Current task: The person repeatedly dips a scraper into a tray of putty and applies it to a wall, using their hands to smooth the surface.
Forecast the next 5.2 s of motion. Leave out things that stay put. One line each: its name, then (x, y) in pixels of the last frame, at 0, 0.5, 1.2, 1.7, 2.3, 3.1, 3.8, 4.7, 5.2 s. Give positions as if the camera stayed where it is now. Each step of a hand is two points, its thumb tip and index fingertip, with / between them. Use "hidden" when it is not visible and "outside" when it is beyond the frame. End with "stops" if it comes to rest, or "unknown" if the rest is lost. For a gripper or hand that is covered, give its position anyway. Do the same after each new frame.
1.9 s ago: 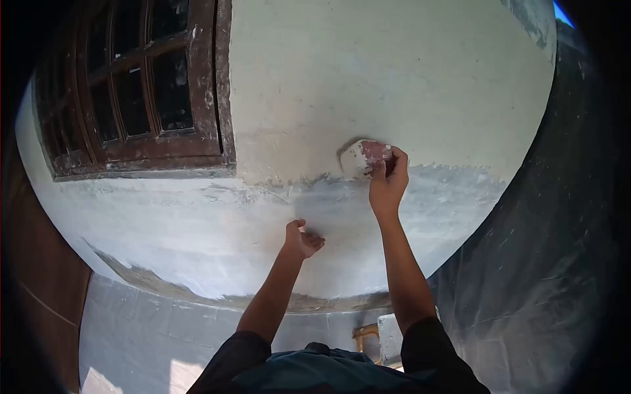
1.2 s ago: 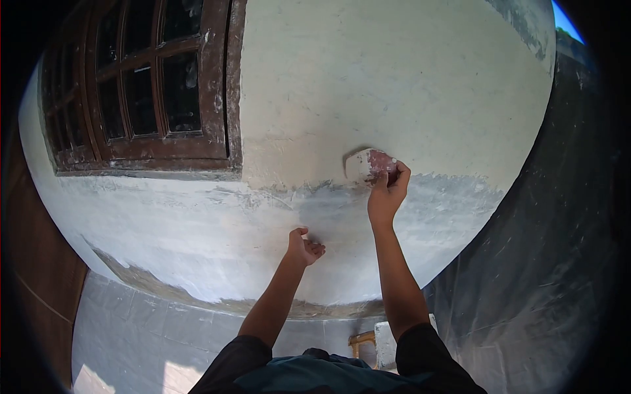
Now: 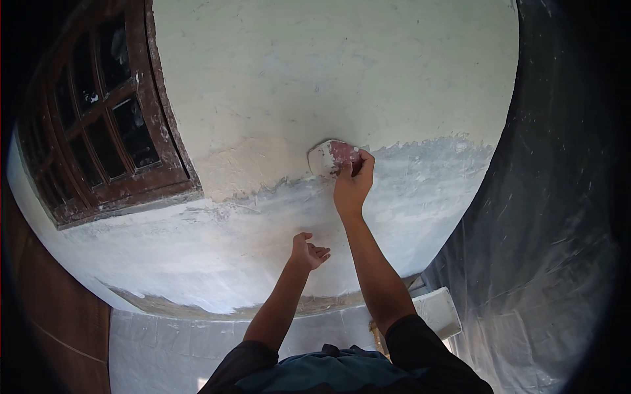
red putty-covered scraper: (334, 159) (367, 162) (438, 267) (449, 308) (440, 308) (412, 313) (357, 228) (326, 190) (325, 185)
left hand: (310, 234)/(313, 247) (340, 239)/(344, 250) (402, 281)/(406, 284) (406, 305)/(408, 308) (400, 314)/(400, 318) (372, 312)/(373, 315) (316, 260)/(323, 260) (294, 224)/(305, 232) (290, 217)/(306, 230)
right hand: (347, 164)/(355, 152) (377, 170)/(386, 161) (445, 272)/(446, 270) (454, 312)/(457, 308) (443, 311)/(445, 306) (416, 313)/(415, 309) (367, 235)/(366, 226) (342, 209)/(327, 196) (335, 207)/(318, 196)

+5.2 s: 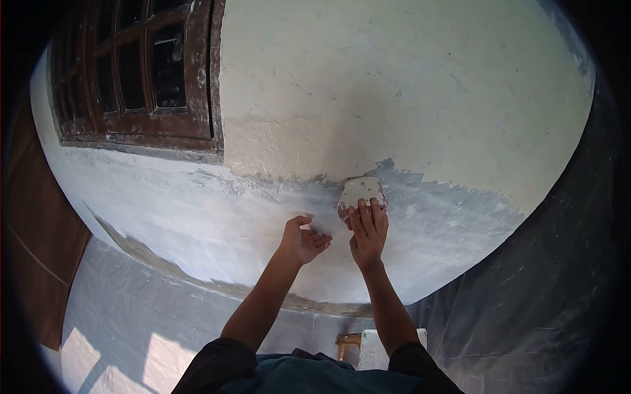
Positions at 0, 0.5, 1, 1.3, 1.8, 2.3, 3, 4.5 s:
red putty-covered scraper: (362, 198) (359, 198) (368, 219) (378, 201) (389, 163) (375, 174) (386, 177) (406, 174)
right hand: (362, 225)/(351, 208) (351, 216)/(349, 203) (368, 240)/(361, 228) (403, 209)/(404, 189) (408, 170)/(410, 145) (394, 174)/(398, 156) (401, 183)/(410, 166) (420, 180)/(431, 168)

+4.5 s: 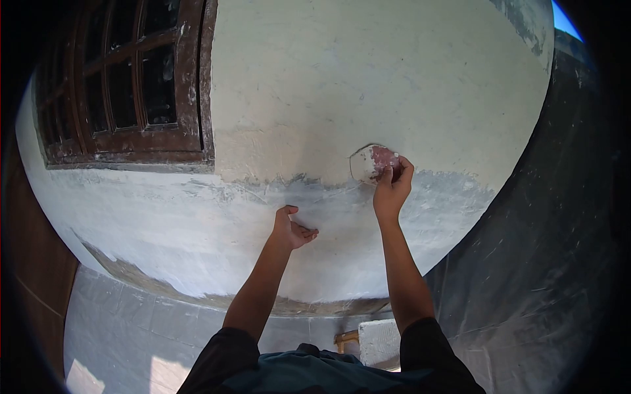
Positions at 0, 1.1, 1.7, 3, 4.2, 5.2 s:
red putty-covered scraper: (375, 164) (378, 170) (347, 178) (384, 174) (376, 180) (372, 178)
left hand: (296, 208)/(307, 225) (297, 208)/(305, 227) (287, 223)/(282, 221) (300, 241)/(304, 211) (302, 244)/(303, 211) (308, 245)/(305, 213)
right hand: (388, 168)/(396, 157) (391, 175)/(399, 168) (362, 180)/(367, 171) (397, 179)/(402, 175) (384, 186)/(391, 180) (385, 184)/(390, 180)

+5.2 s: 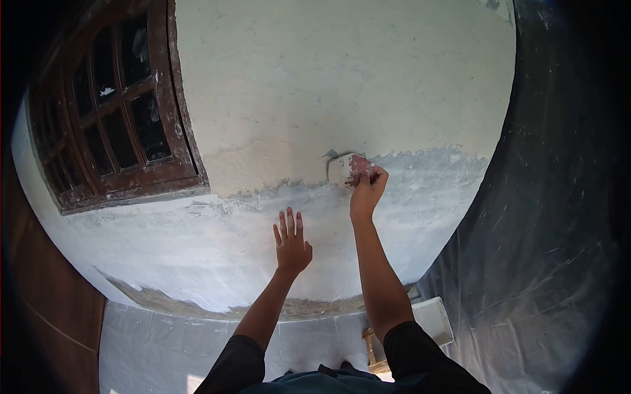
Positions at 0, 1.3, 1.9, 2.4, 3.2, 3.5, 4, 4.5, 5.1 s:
red putty-covered scraper: (350, 170) (446, 312) (435, 320) (432, 319) (411, 346) (405, 330) (379, 270) (364, 198) (349, 173)
left hand: (306, 243)/(297, 213) (400, 312)/(406, 298) (389, 336)/(394, 325) (384, 338)/(387, 325) (361, 341)/(363, 327) (346, 329)/(346, 314) (326, 282)/(321, 263) (315, 237)/(306, 214) (314, 233)/(298, 208)
right hand: (364, 173)/(369, 169) (450, 317)/(452, 316) (437, 325)/(439, 321) (434, 323)/(436, 318) (419, 345)/(419, 348) (410, 334)/(410, 332) (383, 279)/(384, 271) (371, 210)/(368, 199) (359, 192)/(349, 182)

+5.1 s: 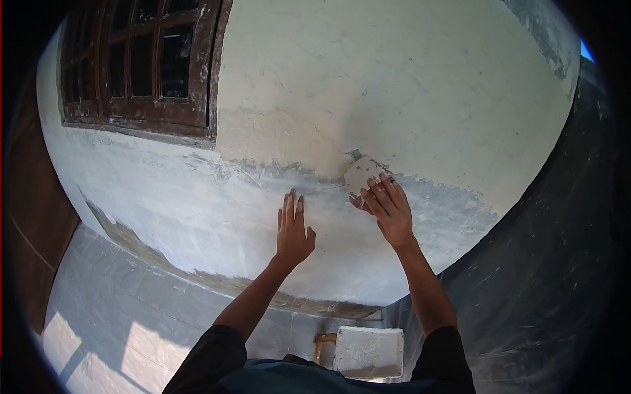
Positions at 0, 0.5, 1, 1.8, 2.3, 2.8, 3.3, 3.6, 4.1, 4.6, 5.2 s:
red putty-covered scraper: (367, 181) (363, 177) (370, 184) (373, 148) (367, 148) (374, 142) (360, 156) (379, 155) (376, 153) (375, 151) (379, 169)
right hand: (370, 204)/(365, 191) (367, 199)/(359, 188) (374, 204)/(369, 193) (387, 152)/(385, 133) (386, 148)/(383, 127) (388, 146)/(387, 125) (378, 159)/(379, 139) (396, 159)/(399, 140) (395, 151)/(394, 133) (393, 155)/(396, 136) (395, 178)/(403, 174)

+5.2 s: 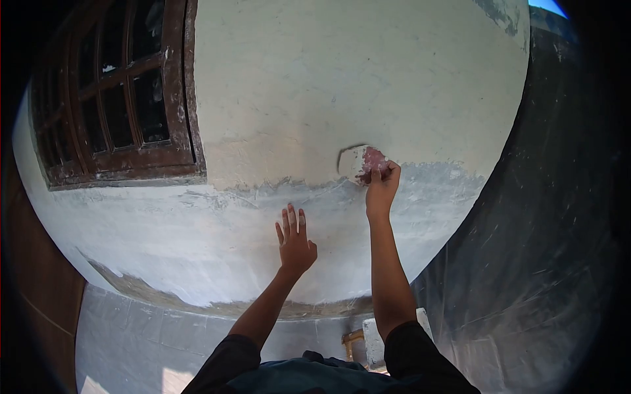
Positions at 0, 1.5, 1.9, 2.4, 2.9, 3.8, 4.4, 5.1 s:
red putty-covered scraper: (362, 164) (373, 181) (358, 180) (363, 177) (374, 180) (335, 174) (375, 186) (405, 273)
right hand: (378, 169)/(385, 163) (380, 184)/(388, 181) (367, 185)/(375, 180) (375, 181)/(381, 174) (382, 184)/(389, 179) (347, 179)/(352, 173) (387, 192)/(391, 191) (413, 276)/(417, 274)

